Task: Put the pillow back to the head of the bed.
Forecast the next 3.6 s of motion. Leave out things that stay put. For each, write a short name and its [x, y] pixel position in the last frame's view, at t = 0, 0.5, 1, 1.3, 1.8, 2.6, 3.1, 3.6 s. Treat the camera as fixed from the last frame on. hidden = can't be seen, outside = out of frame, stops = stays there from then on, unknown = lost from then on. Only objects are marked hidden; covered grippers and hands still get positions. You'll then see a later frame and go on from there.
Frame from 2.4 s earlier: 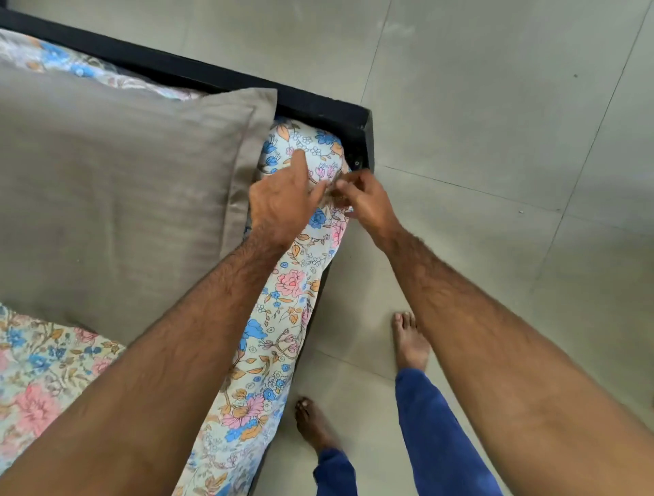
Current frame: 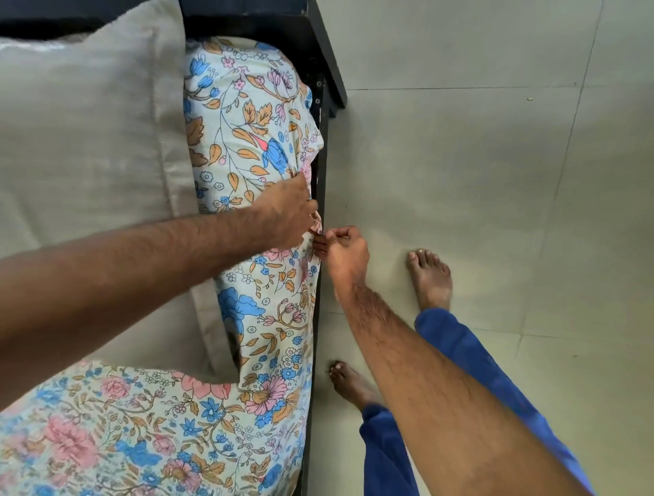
grey-brown striped pillow: [66, 179] [66, 179] [66, 179] [66, 179] [67, 200] [30, 475] outside outside

